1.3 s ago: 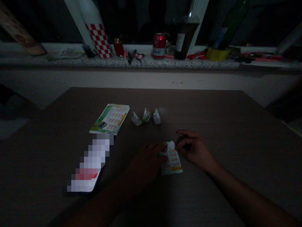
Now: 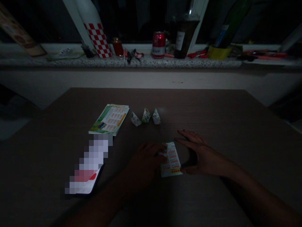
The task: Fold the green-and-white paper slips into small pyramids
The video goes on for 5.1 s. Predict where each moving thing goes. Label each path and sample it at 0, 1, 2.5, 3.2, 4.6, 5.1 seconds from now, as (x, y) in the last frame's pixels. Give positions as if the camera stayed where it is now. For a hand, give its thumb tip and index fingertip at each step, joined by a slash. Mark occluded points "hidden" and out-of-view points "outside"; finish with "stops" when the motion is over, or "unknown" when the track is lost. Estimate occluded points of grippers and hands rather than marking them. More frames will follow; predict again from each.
green-and-white paper slip: (171, 160) (169, 147) (170, 151) (172, 149) (172, 149) (169, 161)
left hand: (158, 166)/(169, 162) (160, 151)/(159, 144) (159, 144)/(160, 146) (164, 150)/(165, 149) (163, 153)/(163, 153) (157, 141)/(155, 144)
right hand: (183, 170)/(175, 140) (184, 153)/(181, 152) (179, 161)/(179, 162) (184, 156)/(181, 153) (187, 151)/(183, 150) (188, 156)/(179, 153)

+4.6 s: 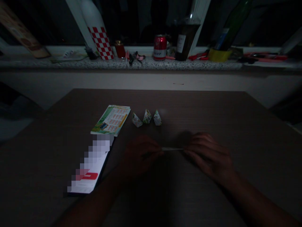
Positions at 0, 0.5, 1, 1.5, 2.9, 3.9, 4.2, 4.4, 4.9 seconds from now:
green-and-white paper slip: (172, 149) (170, 162) (170, 187) (171, 173) (173, 162) (172, 163) (170, 163) stops
left hand: (163, 154)/(163, 154) (158, 142)/(156, 145) (167, 156)/(165, 158) (172, 161)/(171, 162) (170, 157)/(171, 158) (170, 158)/(172, 159) (168, 156)/(170, 157) (166, 155)/(168, 156) (165, 153)/(167, 154)
right hand: (188, 152)/(183, 151) (188, 157)/(180, 154) (185, 187)/(177, 184) (179, 170)/(182, 173) (180, 161)/(178, 158) (181, 162)/(179, 163) (181, 162)/(178, 159) stops

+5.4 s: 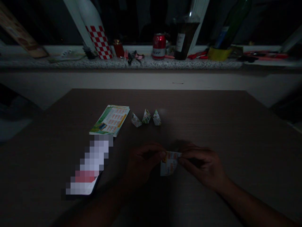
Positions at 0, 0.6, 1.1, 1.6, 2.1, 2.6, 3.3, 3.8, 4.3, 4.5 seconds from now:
green-and-white paper slip: (169, 163) (167, 160) (169, 159) (167, 155) (166, 154) (168, 151) (174, 158) (175, 161) (176, 163) (176, 163)
left hand: (165, 153)/(165, 154) (163, 151)/(163, 152) (163, 151)/(162, 152) (161, 149)/(160, 150) (158, 147)/(158, 147) (158, 149)/(157, 150) (168, 162)/(172, 162) (172, 169)/(177, 171) stops
right hand: (180, 160)/(177, 164) (177, 161)/(175, 163) (176, 160)/(176, 164) (175, 161)/(174, 165) (175, 161)/(174, 163) (180, 154)/(181, 157) (182, 164)/(179, 162) (179, 168)/(178, 173) (179, 171)/(179, 174) (181, 169)/(182, 173)

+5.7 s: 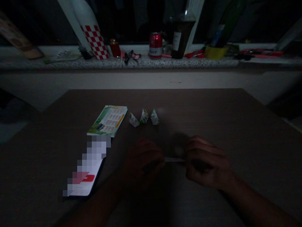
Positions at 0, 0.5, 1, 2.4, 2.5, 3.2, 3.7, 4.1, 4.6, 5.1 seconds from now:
green-and-white paper slip: (174, 160) (174, 158) (169, 147) (172, 161) (170, 158) (163, 167) (167, 161) (172, 154) (172, 158) (172, 158)
left hand: (164, 163)/(166, 163) (162, 160)/(163, 161) (169, 156)/(171, 153) (165, 164)/(167, 166) (161, 162)/(163, 163) (165, 159)/(163, 161) (162, 160)/(159, 140) (170, 167)/(174, 164) (169, 173)/(173, 170) (166, 173)/(175, 172)
right hand: (185, 162)/(186, 166) (184, 164)/(184, 158) (173, 163)/(172, 160) (181, 161)/(180, 167) (185, 160)/(186, 166) (178, 166)/(171, 159) (179, 154)/(180, 157) (180, 151)/(180, 139) (179, 154)/(174, 153) (176, 159)/(173, 157)

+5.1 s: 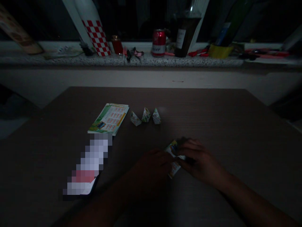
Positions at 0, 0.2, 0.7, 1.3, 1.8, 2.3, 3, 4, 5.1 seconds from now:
left hand: (168, 174)/(177, 172) (166, 172)/(177, 170) (166, 172)/(172, 172) (165, 154)/(163, 143) (169, 155)/(161, 136) (169, 163)/(165, 143) (173, 166)/(163, 153) (170, 158)/(169, 157) (170, 159)/(172, 160)
right hand: (178, 159)/(175, 158) (177, 162)/(172, 158) (178, 163)/(171, 159) (177, 163)/(170, 163) (183, 153)/(174, 156) (178, 171)/(173, 165) (179, 163)/(178, 162) (180, 158)/(178, 156) (183, 160)/(179, 157)

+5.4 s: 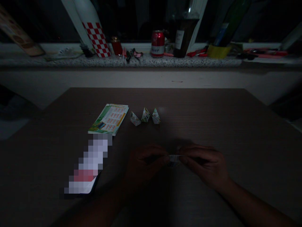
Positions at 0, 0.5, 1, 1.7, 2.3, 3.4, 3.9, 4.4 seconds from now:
green-and-white paper slip: (174, 160) (174, 161) (171, 160) (162, 151) (176, 157) (172, 154) (170, 153) (167, 155)
left hand: (168, 158)/(170, 160) (170, 163)/(172, 162) (172, 163)/(172, 161) (155, 144)/(156, 145) (171, 170)/(177, 147) (163, 154)/(162, 133) (164, 160)/(171, 149) (155, 161)/(165, 158)
right hand: (181, 159)/(178, 157) (181, 162)/(178, 161) (180, 162)/(177, 163) (177, 160)/(177, 161) (181, 152)/(184, 159) (184, 148)/(177, 141) (177, 155)/(172, 149) (175, 158)/(170, 157)

